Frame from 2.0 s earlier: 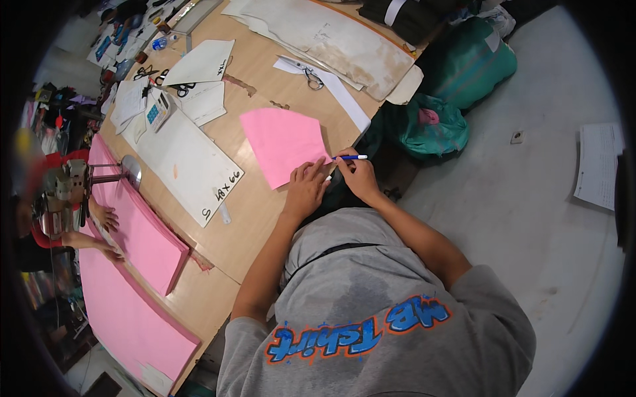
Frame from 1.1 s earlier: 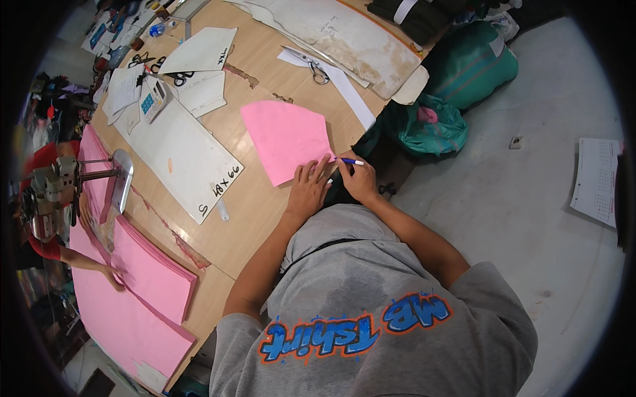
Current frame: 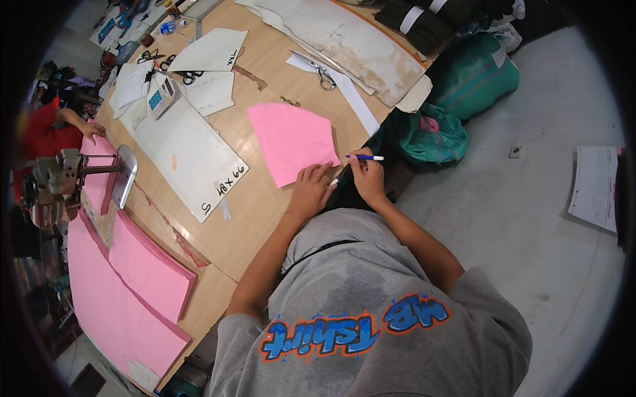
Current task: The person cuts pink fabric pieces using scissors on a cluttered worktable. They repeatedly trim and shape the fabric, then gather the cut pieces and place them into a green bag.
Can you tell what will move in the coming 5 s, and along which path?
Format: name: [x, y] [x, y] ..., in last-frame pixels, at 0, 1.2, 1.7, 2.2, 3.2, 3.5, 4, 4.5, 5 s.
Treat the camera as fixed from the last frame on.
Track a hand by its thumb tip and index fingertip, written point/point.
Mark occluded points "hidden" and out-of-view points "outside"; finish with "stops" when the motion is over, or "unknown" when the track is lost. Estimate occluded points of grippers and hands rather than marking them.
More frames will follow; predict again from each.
black tailor's scissors: [152, 57] [152, 57] [152, 57] [152, 57] [152, 57] [156, 58] [164, 37] [335, 68] [413, 135]
blue and white pen: [365, 158] [389, 140] hidden hidden hidden hidden hidden hidden hidden
small white pen cap: [334, 183] [362, 164] hidden hidden hidden hidden hidden hidden hidden
left hand: [334, 186]/[329, 179] [336, 185]/[344, 185] [308, 212]/[303, 204] [310, 211]/[295, 207] [318, 144]/[299, 132] [317, 138]/[300, 128] [312, 132]/[293, 121] [301, 135]/[282, 122] [325, 140]/[298, 126]
right hand: [351, 155]/[353, 158] [372, 148]/[359, 153] unknown

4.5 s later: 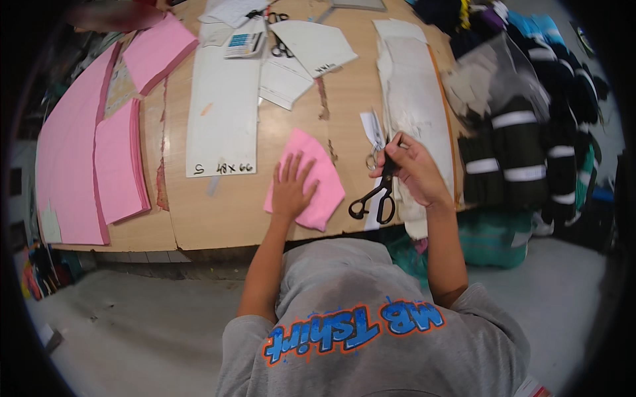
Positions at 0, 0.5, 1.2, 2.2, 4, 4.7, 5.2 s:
stack of pink fabric sleeve pieces: [306, 182] [304, 179] [295, 172] [298, 173] hidden [294, 190] [296, 190]
black tailor's scissors: [385, 184] [393, 268] [390, 277] [372, 284] [331, 213] [333, 207] [348, 220]
left hand: [317, 182]/[313, 159] [331, 200]/[321, 173] [332, 177]/[311, 155] [320, 175]/[321, 152] unknown
right hand: [391, 145]/[388, 149] [386, 254]/[382, 245] [373, 303]/[386, 258] [352, 289]/[374, 284] [312, 223]/[326, 230] [314, 217]/[329, 224] [326, 226]/[335, 237]

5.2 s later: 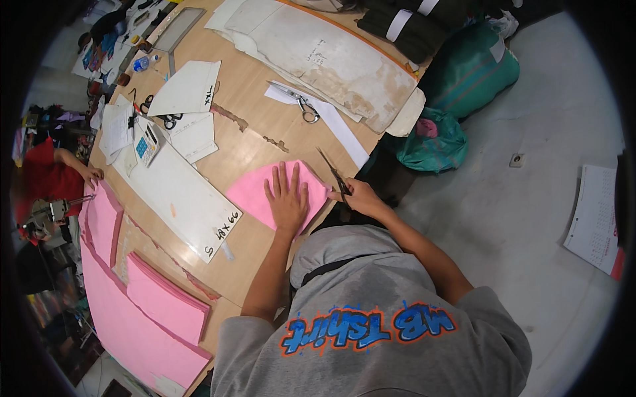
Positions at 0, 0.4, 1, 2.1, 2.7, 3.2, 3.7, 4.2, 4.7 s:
stack of pink fabric sleeve pieces: [279, 196] [277, 175] [286, 175] hidden hidden [287, 176] stops
black tailor's scissors: [337, 177] [354, 189] [349, 192] [330, 193] [326, 182] [329, 184] stops
left hand: [305, 185]/[297, 164] [291, 177]/[291, 156] [292, 161]/[278, 139] unknown
right hand: [327, 197]/[345, 196] [348, 210]/[368, 208] [340, 213]/[359, 209] [322, 213]/[342, 210] [317, 204]/[337, 201] stops

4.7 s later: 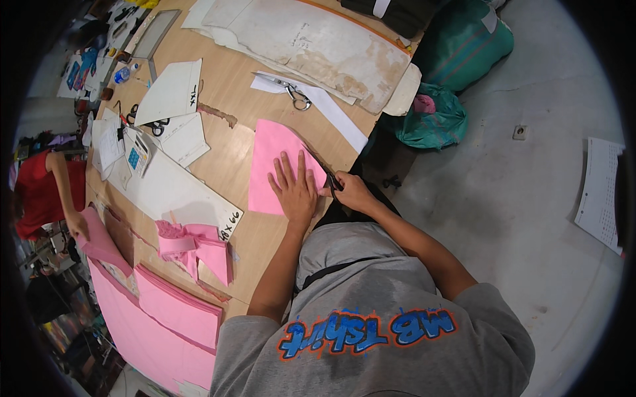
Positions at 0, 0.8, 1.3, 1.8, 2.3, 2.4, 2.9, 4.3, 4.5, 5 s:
stack of pink fabric sleeve pieces: [284, 169] [283, 169] [283, 168] [283, 170] [283, 170] [284, 170] hidden [283, 170] [285, 170] [278, 183]
black tailor's scissors: [329, 176] [327, 173] [331, 174] [330, 180] [333, 182] [335, 181] [332, 181] [331, 179] [343, 174] [303, 153]
right hand: [319, 192]/[339, 187] [318, 190]/[338, 185] [324, 193]/[342, 192] [324, 202]/[343, 194] [326, 201]/[345, 196] [326, 201]/[344, 195] [322, 198]/[342, 192] [320, 191]/[338, 192] [334, 190]/[350, 193] [303, 175]/[314, 169]

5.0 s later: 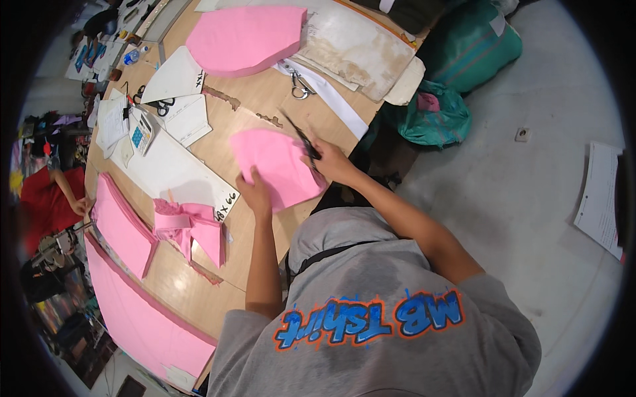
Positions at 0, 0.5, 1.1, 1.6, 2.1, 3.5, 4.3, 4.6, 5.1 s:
stack of pink fabric sleeve pieces: [277, 168] [287, 173] [279, 159] [287, 165] [285, 170] [265, 163] [257, 161] [260, 164] [266, 171]
black tailor's scissors: [303, 138] [331, 161] [345, 151] [339, 156] [322, 151] [405, 180] [423, 188] [408, 188] [391, 176]
left hand: [253, 167]/[245, 171] [284, 186]/[280, 184] [279, 141]/[260, 125] [295, 144]/[281, 125] [289, 133]/[277, 126] [295, 188]/[291, 158] [239, 224]/[234, 198] [259, 195]/[252, 175] [284, 137]/[271, 120]
right hand: [301, 159]/[313, 154] [342, 172]/[349, 164] [337, 164]/[348, 168] [330, 176]/[349, 174] [316, 173]/[335, 166] [395, 193]/[400, 202] [413, 193]/[412, 202] [398, 201]/[402, 209] [382, 193]/[392, 203]

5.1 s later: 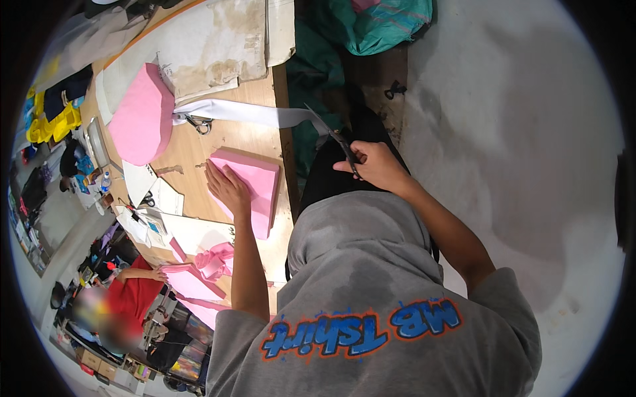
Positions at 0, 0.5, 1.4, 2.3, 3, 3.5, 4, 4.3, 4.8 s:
stack of pink fabric sleeve pieces: [245, 189] [247, 195] [252, 193] [259, 184] [262, 180] [262, 179] [262, 179] [263, 179] [264, 172]
black tailor's scissors: [338, 139] [303, 143] [248, 164] [255, 157] [261, 156] [263, 155] [260, 155] [256, 153] [262, 130]
left hand: [227, 166]/[210, 159] [227, 172]/[210, 168] [233, 170]/[216, 162] [239, 161]/[220, 152] [239, 159]/[219, 151] [238, 159]/[219, 151] [238, 159]/[219, 151] [239, 159]/[219, 151] [236, 156]/[213, 152]
right hand: [334, 168]/[358, 165] [300, 168]/[322, 161] [260, 189]/[269, 164] [260, 182]/[277, 159] [264, 182]/[285, 159] [266, 179]/[284, 159] [264, 177]/[281, 156] [259, 176]/[278, 154] [270, 152]/[285, 135]

